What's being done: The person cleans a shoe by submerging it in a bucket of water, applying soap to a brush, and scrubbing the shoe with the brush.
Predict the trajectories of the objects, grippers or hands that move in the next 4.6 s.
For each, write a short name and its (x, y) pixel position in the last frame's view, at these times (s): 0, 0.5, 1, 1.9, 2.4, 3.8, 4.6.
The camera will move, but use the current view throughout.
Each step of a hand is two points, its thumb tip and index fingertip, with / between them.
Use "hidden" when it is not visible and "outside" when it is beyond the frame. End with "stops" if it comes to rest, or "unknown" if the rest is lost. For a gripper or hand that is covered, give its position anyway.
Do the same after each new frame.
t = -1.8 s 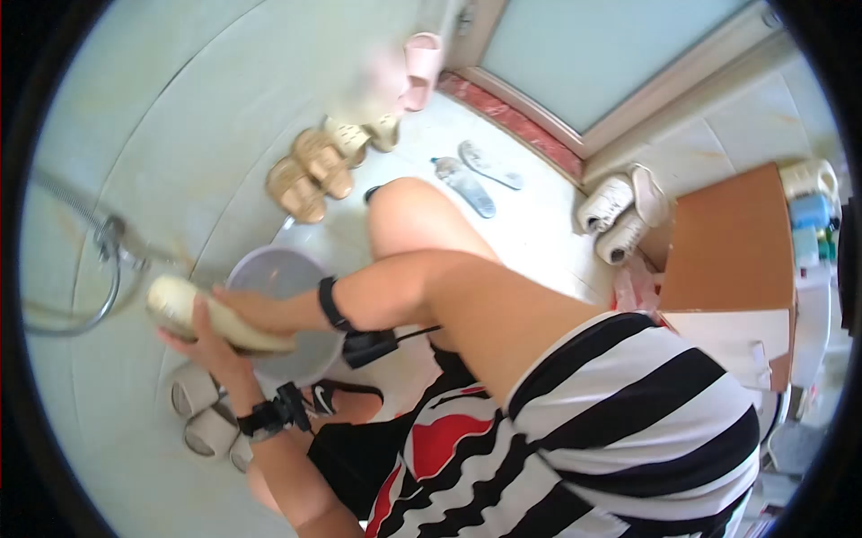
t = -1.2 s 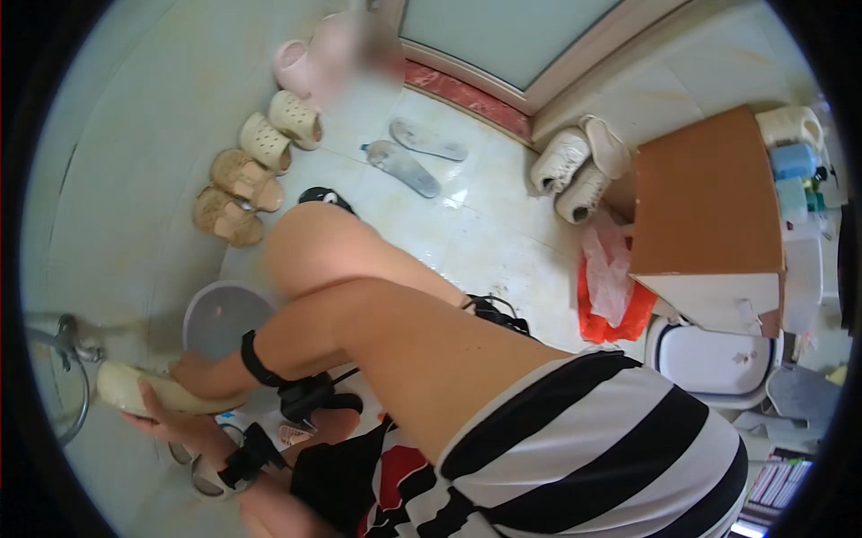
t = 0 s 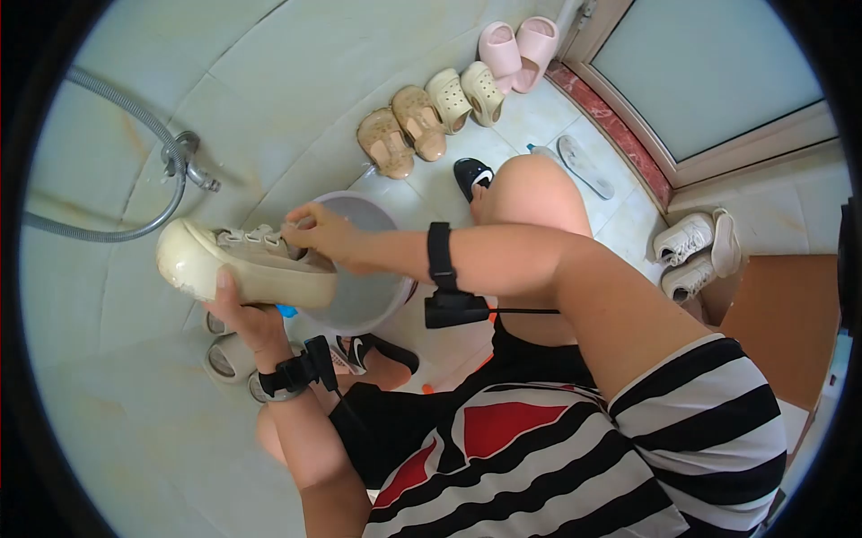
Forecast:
cream lace-up platform sneaker: (245, 266) (260, 264) (308, 194) (327, 214) (319, 215) (277, 242) (326, 211)
left hand: (217, 277)/(209, 246) (226, 293)/(217, 251) (290, 239)/(242, 231) (322, 253)/(287, 214) (346, 243)/(339, 236) (283, 252)/(285, 247) (317, 270)/(311, 269)
right hand: (284, 231)/(289, 225) (328, 272)/(323, 271) (383, 233)/(371, 219) (373, 203)/(363, 180) (368, 198)/(362, 189) (313, 270)/(306, 245) (329, 143)/(304, 165)

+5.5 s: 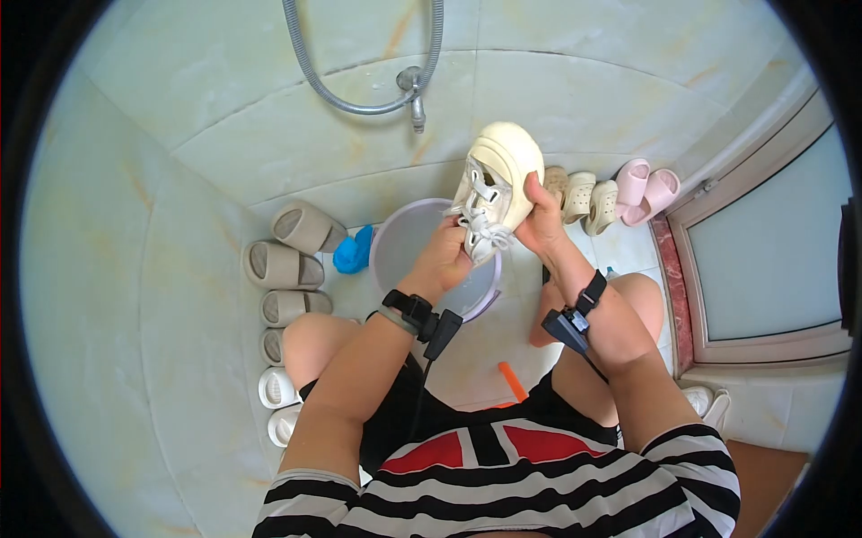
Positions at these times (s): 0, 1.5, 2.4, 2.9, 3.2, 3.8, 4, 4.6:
cream lace-up platform sneaker: (496, 188) (457, 183) (468, 201) (466, 195) (451, 187) (454, 195) (468, 204) (478, 197)
left hand: (478, 225)/(481, 204) (428, 191)/(460, 180) (428, 213)/(459, 206) (421, 216)/(454, 217) (421, 215)/(437, 216) (409, 228)/(430, 225) (434, 232)/(451, 231) (470, 202)/(493, 197)
right hand: (532, 171)/(498, 161) (522, 218)/(489, 237) (495, 241)/(455, 244) (491, 247)/(456, 253) (493, 254)/(462, 264) (492, 259)/(467, 269) (484, 252)/(459, 260) (508, 239)/(480, 253)

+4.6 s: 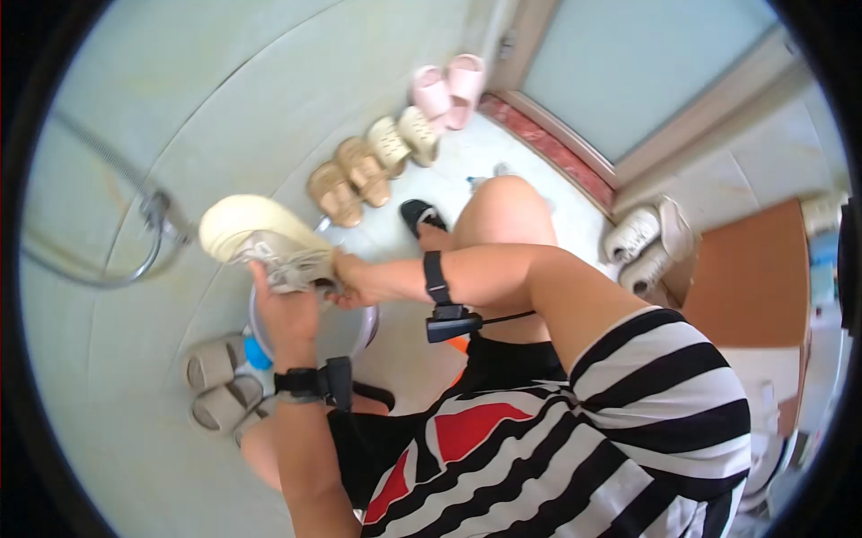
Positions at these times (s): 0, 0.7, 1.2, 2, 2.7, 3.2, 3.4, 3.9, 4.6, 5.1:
cream lace-up platform sneaker: (269, 246) (332, 212) (359, 158) (615, 178) (611, 192) (613, 187) (609, 188) (607, 208) (608, 246) (587, 234)
left hand: (257, 264)/(273, 240) (321, 222)/(346, 212) (394, 234)/(387, 199) (283, 307)/(271, 294) (304, 311)/(291, 300) (306, 315)/(297, 304) (308, 301)/(300, 289) (536, 114)/(516, 86) (631, 275)/(628, 204) (617, 262)/(603, 194)
right hand: (330, 250)/(319, 281) (359, 268)/(365, 225) (384, 221)/(388, 191) (613, 198)/(611, 191) (604, 212)/(607, 215) (621, 197)/(610, 200) (622, 197)/(611, 192) (617, 219)/(608, 209) (603, 250)/(581, 246) (581, 269)/(565, 257)

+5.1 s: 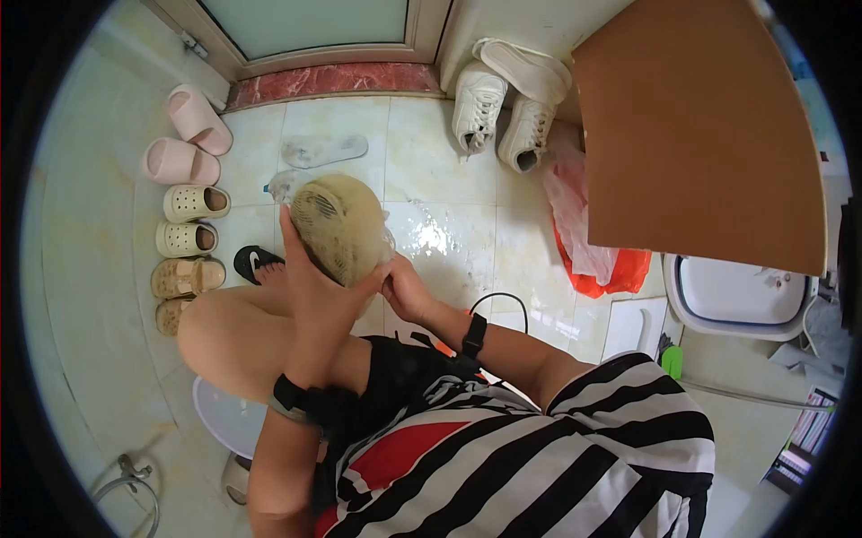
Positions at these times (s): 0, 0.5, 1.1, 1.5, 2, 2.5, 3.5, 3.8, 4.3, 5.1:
cream lace-up platform sneaker: (339, 231) (364, 234) (368, 233) (343, 224) (360, 216) (364, 207) (385, 207) (377, 217) (352, 241) (366, 240)
left hand: (379, 268)/(285, 206) (392, 275)/(306, 210) (390, 277)/(309, 213) (375, 264)/(278, 220) (378, 274)/(277, 223) (378, 267)/(283, 221) (372, 284)/(284, 219) (370, 286)/(285, 219) (377, 283)/(289, 213) (390, 288)/(308, 211)
right hand: (383, 252)/(360, 246) (384, 243)/(363, 247) (368, 251)/(352, 247) (386, 238)/(360, 233) (368, 245)/(364, 229) (371, 242)/(371, 220) (405, 234)/(398, 229) (381, 236)/(365, 230) unknown

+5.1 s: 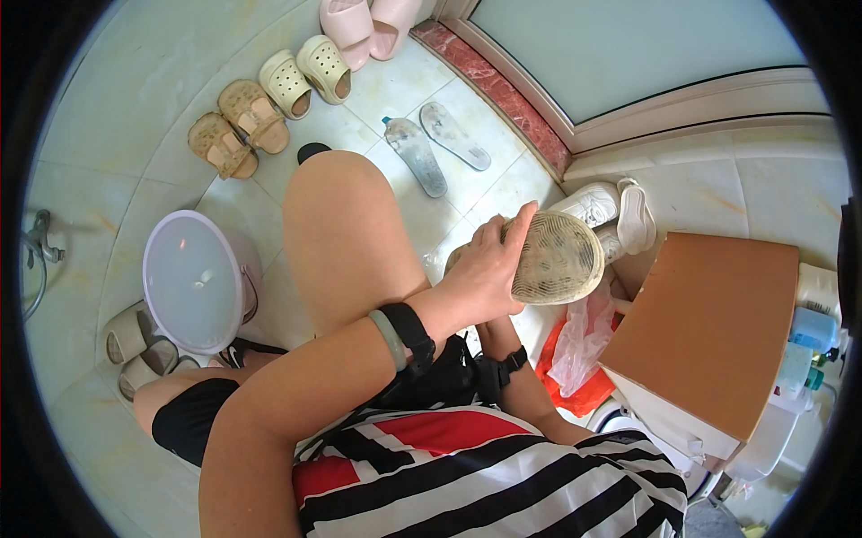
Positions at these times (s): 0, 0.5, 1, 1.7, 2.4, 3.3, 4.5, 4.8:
cream lace-up platform sneaker: (545, 258) (542, 255) (536, 236) (538, 244) (559, 236) (524, 203) (569, 163) (569, 163)
left hand: (517, 300)/(529, 203) (513, 298)/(522, 198) (521, 277)/(497, 181) (518, 288)/(498, 191) (520, 277)/(503, 177) (508, 236)/(464, 176) (497, 234)/(482, 186) (435, 196)/(417, 120)

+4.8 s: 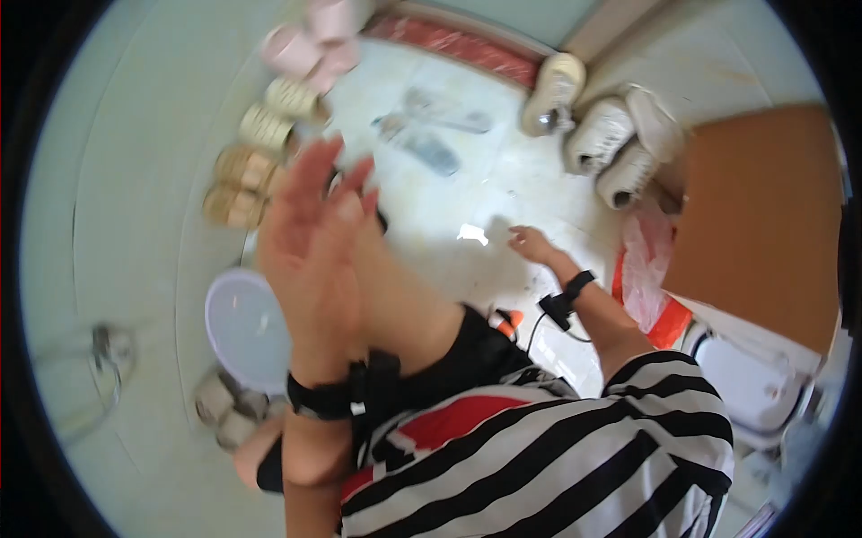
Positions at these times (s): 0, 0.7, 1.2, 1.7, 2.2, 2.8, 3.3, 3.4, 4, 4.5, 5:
cream lace-up platform sneaker: hidden hidden hidden (250, 341) (241, 366) (245, 352) (259, 339) (258, 336) (252, 325) (246, 340) (251, 336)
pink scrub brush with dark bristles: hidden hidden hidden hidden hidden hidden hidden hidden (247, 295) (233, 311) (238, 327)
left hand: (348, 204)/(315, 144) (183, 419)/(177, 402) (163, 452)/(154, 438) (203, 401)/(202, 389) (259, 359)/(242, 349) (249, 364)/(236, 361) (267, 351)/(270, 350) (265, 347)/(266, 346) (255, 332)/(257, 329) (230, 340)/(236, 337) (246, 354)/(245, 353)
right hand: (508, 244)/(509, 229) (139, 173)/(144, 116) (264, 345)/(245, 329) (243, 337)/(243, 332) (204, 361)/(207, 358) (242, 340)/(250, 332) (245, 312)/(238, 306) (245, 308)/(239, 303) (243, 301)/(246, 281) (236, 306)/(230, 282) (253, 332)/(248, 321)

